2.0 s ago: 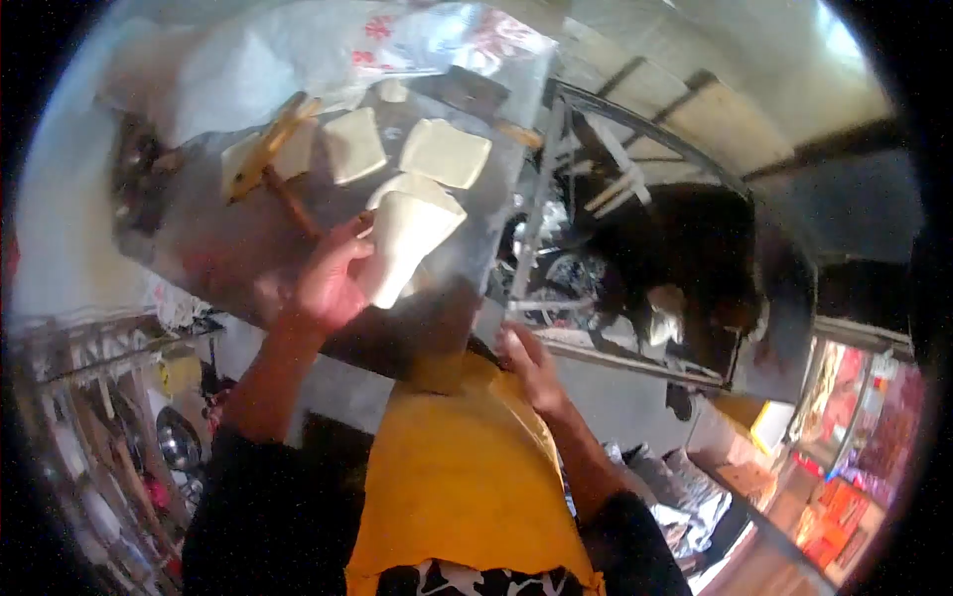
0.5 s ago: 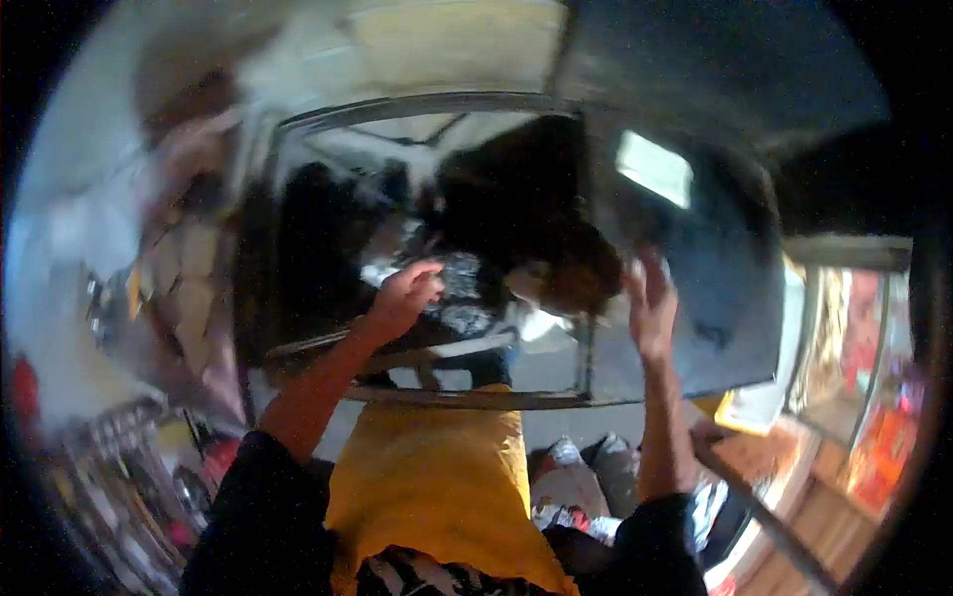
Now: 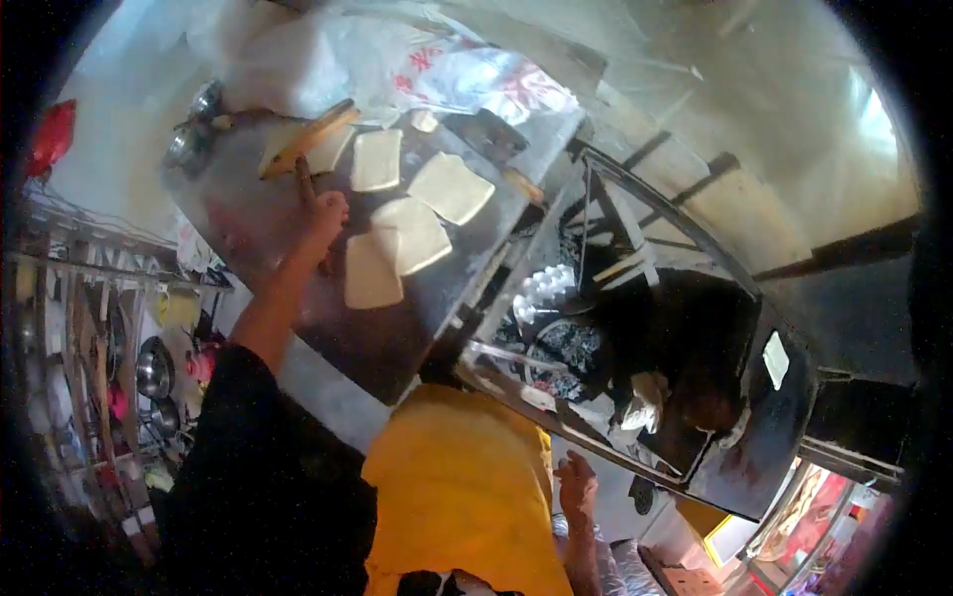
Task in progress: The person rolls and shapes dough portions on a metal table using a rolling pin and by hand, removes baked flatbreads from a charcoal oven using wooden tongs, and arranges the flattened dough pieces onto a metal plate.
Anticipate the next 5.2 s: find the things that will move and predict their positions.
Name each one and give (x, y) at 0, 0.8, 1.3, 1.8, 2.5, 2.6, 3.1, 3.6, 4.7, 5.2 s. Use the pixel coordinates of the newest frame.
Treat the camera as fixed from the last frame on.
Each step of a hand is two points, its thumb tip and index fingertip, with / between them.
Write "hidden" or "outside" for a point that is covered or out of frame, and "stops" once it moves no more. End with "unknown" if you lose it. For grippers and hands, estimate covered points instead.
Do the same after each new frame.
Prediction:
flat rectangular dough sheet: (280, 145) (280, 145) (284, 159) (373, 148) (761, 398) stops
flat rectangular dough sheet: (328, 149) (328, 149) (328, 149) (328, 149) (328, 149) (328, 149) (328, 149) (328, 149) (327, 155) (357, 136)
wooden tongs: (308, 139) (295, 101) (271, 153) stops
wooden rolling pin: (313, 209) (313, 209) (313, 209) (313, 209) (313, 209) (313, 209) (313, 209) (316, 201) (344, 77) (344, 77)
left hand: (345, 196)/(344, 197) (274, 112)/(269, 97) (268, 163)/(272, 166) (351, 112)/(370, 104) (763, 382)/(761, 360) (741, 391)/(736, 380) (519, 331)/(516, 322) (327, 228)/(306, 215) (325, 134)/(326, 128) (336, 133)/(355, 115)
right hand: (569, 460)/(568, 452) (529, 430)/(534, 426) (522, 421)/(529, 413) (510, 341)/(523, 323) (779, 423)/(773, 417) (766, 428)/(766, 424) (666, 442)/(647, 436) (513, 435)/(516, 425) (497, 396)/(503, 388) (460, 302)/(472, 288)

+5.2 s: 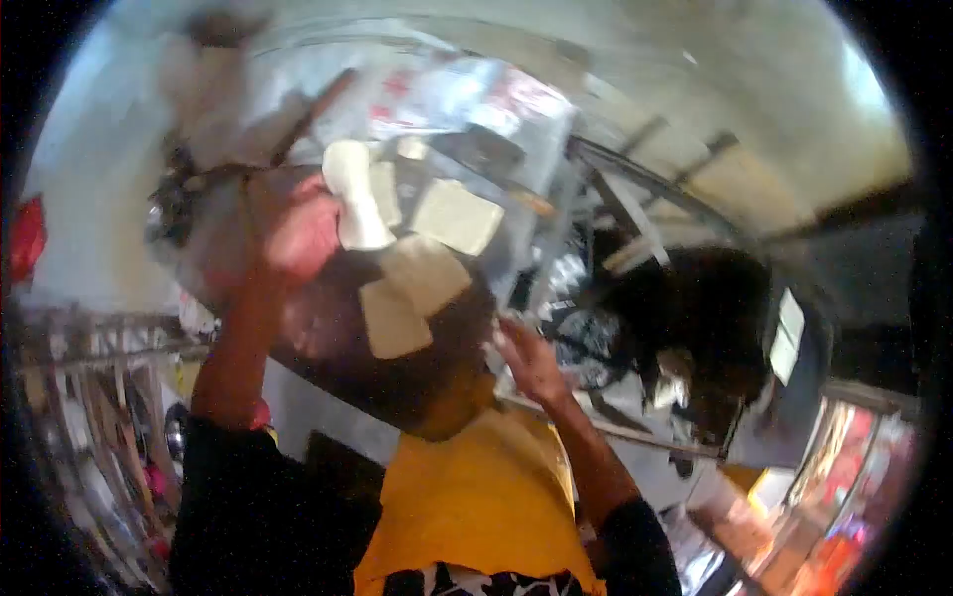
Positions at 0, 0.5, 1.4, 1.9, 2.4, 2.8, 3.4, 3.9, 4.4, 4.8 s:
flat rectangular dough sheet: (354, 197) (703, 426) (776, 399) stops
flat rectangular dough sheet: (393, 319) (393, 319) (393, 319) (393, 319) (386, 317) (395, 312) (655, 450) (750, 464) (762, 430) (763, 427)
left hand: (331, 198)/(346, 172) (708, 390)/(702, 398) (775, 377)/(780, 365) (779, 378)/(792, 363) (369, 285)/(366, 278) (377, 299)/(368, 280) (636, 425)/(645, 409) (759, 442)/(750, 440) (696, 455)/(695, 441) (606, 412)/(598, 399)
right hand: (495, 340)/(501, 319) (730, 427)/(718, 429) (762, 413)/(777, 395) (763, 401)/(779, 387) (676, 453)/(690, 438) (594, 463)/(603, 445) (697, 446)/(681, 436) (778, 463)/(768, 466) (753, 439)/(768, 423) (752, 440)/(760, 423)

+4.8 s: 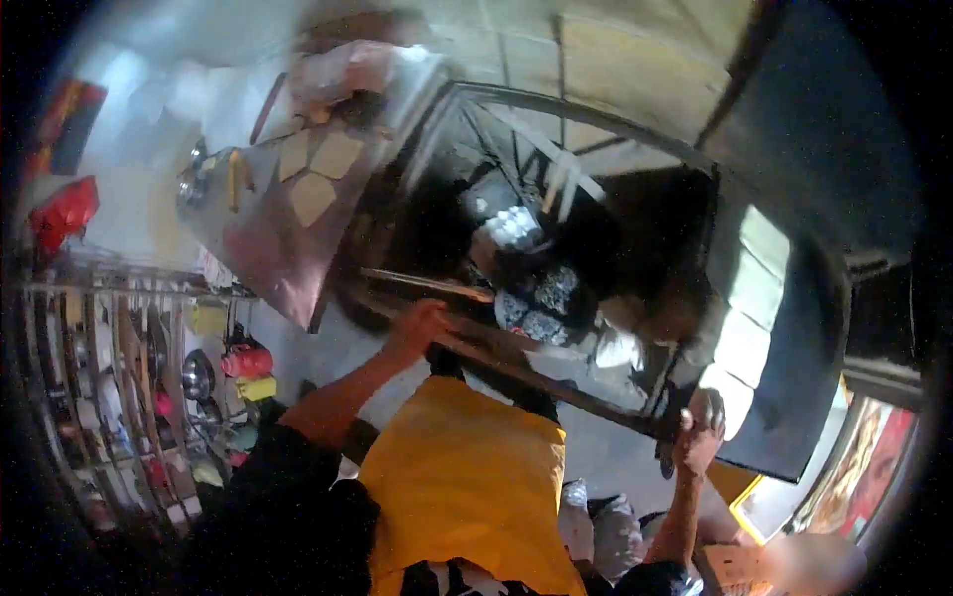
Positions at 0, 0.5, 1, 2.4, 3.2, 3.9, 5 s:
flat rectangular dough sheet: (311, 198) (321, 200) (313, 213) (804, 297) stops
flat rectangular dough sheet: (335, 155) (335, 155) (335, 155) (335, 155) (356, 167) (578, 328) (778, 343)
left hand: (440, 317)/(443, 307) (306, 190)/(305, 184) (297, 214)/(313, 201) (497, 232)/(500, 227) (341, 156)/(336, 152) (550, 297)/(574, 282) (623, 353)/(625, 341)
right hand: (694, 409)/(712, 389) (475, 396)/(491, 383) (379, 301)/(407, 288) (708, 307)/(705, 305) (405, 311)/(419, 304) (603, 358)/(600, 346) (780, 326)/(805, 315)

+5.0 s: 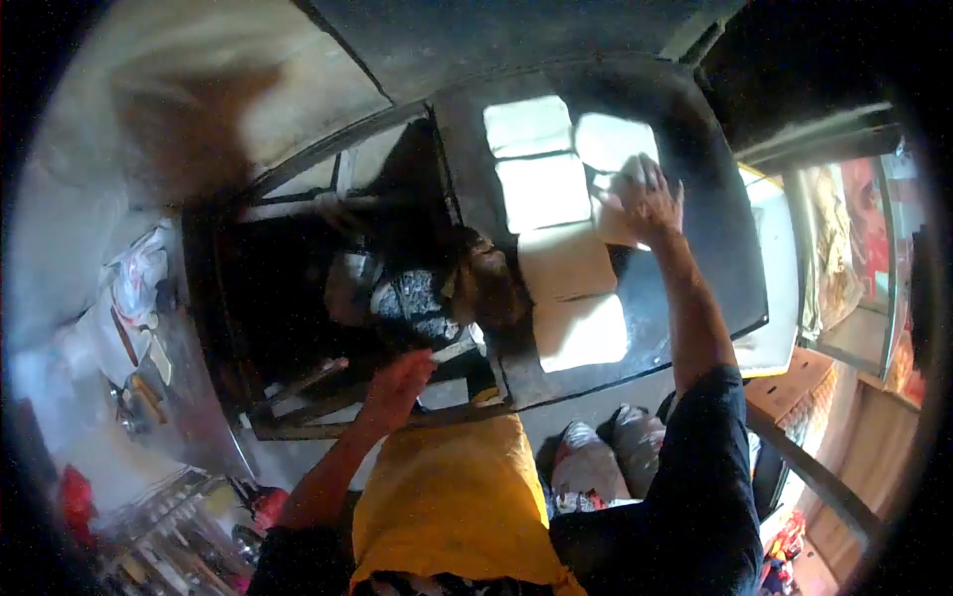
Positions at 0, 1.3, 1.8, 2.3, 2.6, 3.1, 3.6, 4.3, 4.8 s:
flat rectangular dough sheet: (159, 358) (159, 358) (161, 351) (279, 485) (462, 452) (655, 290) (663, 289) (659, 300) (652, 303)
left hand: (423, 373)/(427, 355) (183, 380)/(180, 376) (160, 352)/(161, 346) (255, 440)/(255, 424) (425, 409)/(427, 399) (571, 338)/(579, 300) (637, 266)/(635, 231) (580, 326)/(579, 255) outside/(219, 568)
right hand: (614, 195)/(641, 158) (330, 453)/(329, 436) (266, 450)/(270, 428) (313, 484)/(310, 466) (518, 441)/(509, 436) (684, 319)/(695, 306) (619, 324)/(653, 286) (615, 339)/(646, 298) (414, 435)/(409, 408)

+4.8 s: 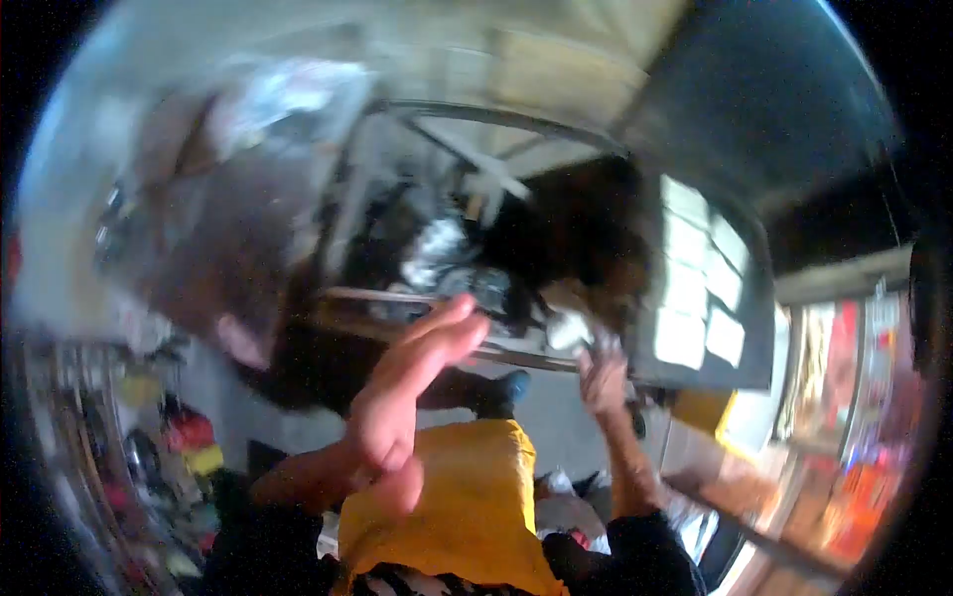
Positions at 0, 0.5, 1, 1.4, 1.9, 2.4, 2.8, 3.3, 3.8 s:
wooden tongs: (164, 210) (164, 210) (164, 210) (161, 211) (147, 193) (158, 114) stops
wooden rolling pin: (196, 136) (196, 136) (196, 136) (196, 136) (196, 136) (214, 140) (197, 216) (251, 244) (245, 243)
small dough portion: (127, 205) (127, 205) (127, 205) (127, 205) (134, 199) (153, 211) (155, 208) (183, 237) (198, 227)
right hand: (576, 358)/(596, 327) (251, 417)/(244, 384) (205, 318)/(200, 301) (166, 235)/(168, 218) (149, 200)/(155, 199) (199, 150)/(209, 155) (183, 247)/(190, 250) (250, 274)/(260, 259) (248, 274)/(257, 256)

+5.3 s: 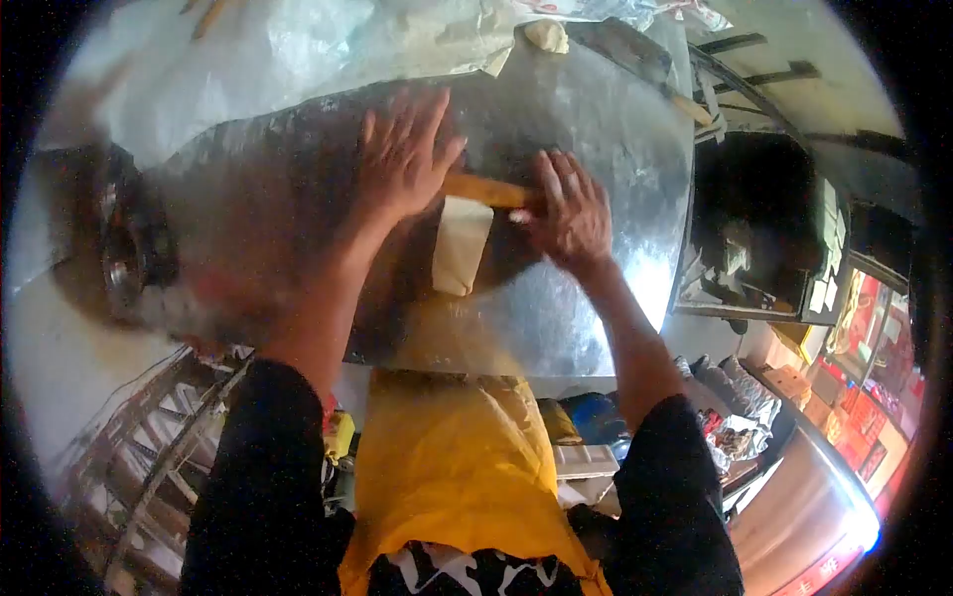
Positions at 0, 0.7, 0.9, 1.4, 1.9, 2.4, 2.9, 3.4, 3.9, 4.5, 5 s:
wooden rolling pin: (479, 189) (477, 272) (485, 153) (501, 101) (501, 101) (509, 100) (493, 110) (557, 223) (469, 244) (471, 254) (472, 255)
small dough portion: (462, 244) (462, 244) (463, 244) (464, 229) (467, 248) (477, 259) (479, 255) (480, 251) (461, 241) stops
left hand: (461, 147)/(447, 97) (438, 307)/(427, 262) (441, 295)/(440, 276) (442, 218)/(441, 199) (457, 258)/(466, 247) (492, 243)/(500, 223) (521, 254)/(528, 199) (516, 236)/(507, 172) (437, 205)/(417, 150) (446, 243)/(435, 177) (448, 211)/(444, 185)
right hand: (516, 217)/(541, 162) (532, 294)/(537, 262) (525, 241)/(544, 201) (478, 259)/(515, 220) (478, 249)/(524, 213) (544, 177)/(564, 147) (529, 149)/(542, 122) (588, 281)/(606, 256) (521, 260)/(538, 214) (503, 259)/(536, 213) (518, 283)/(517, 247)

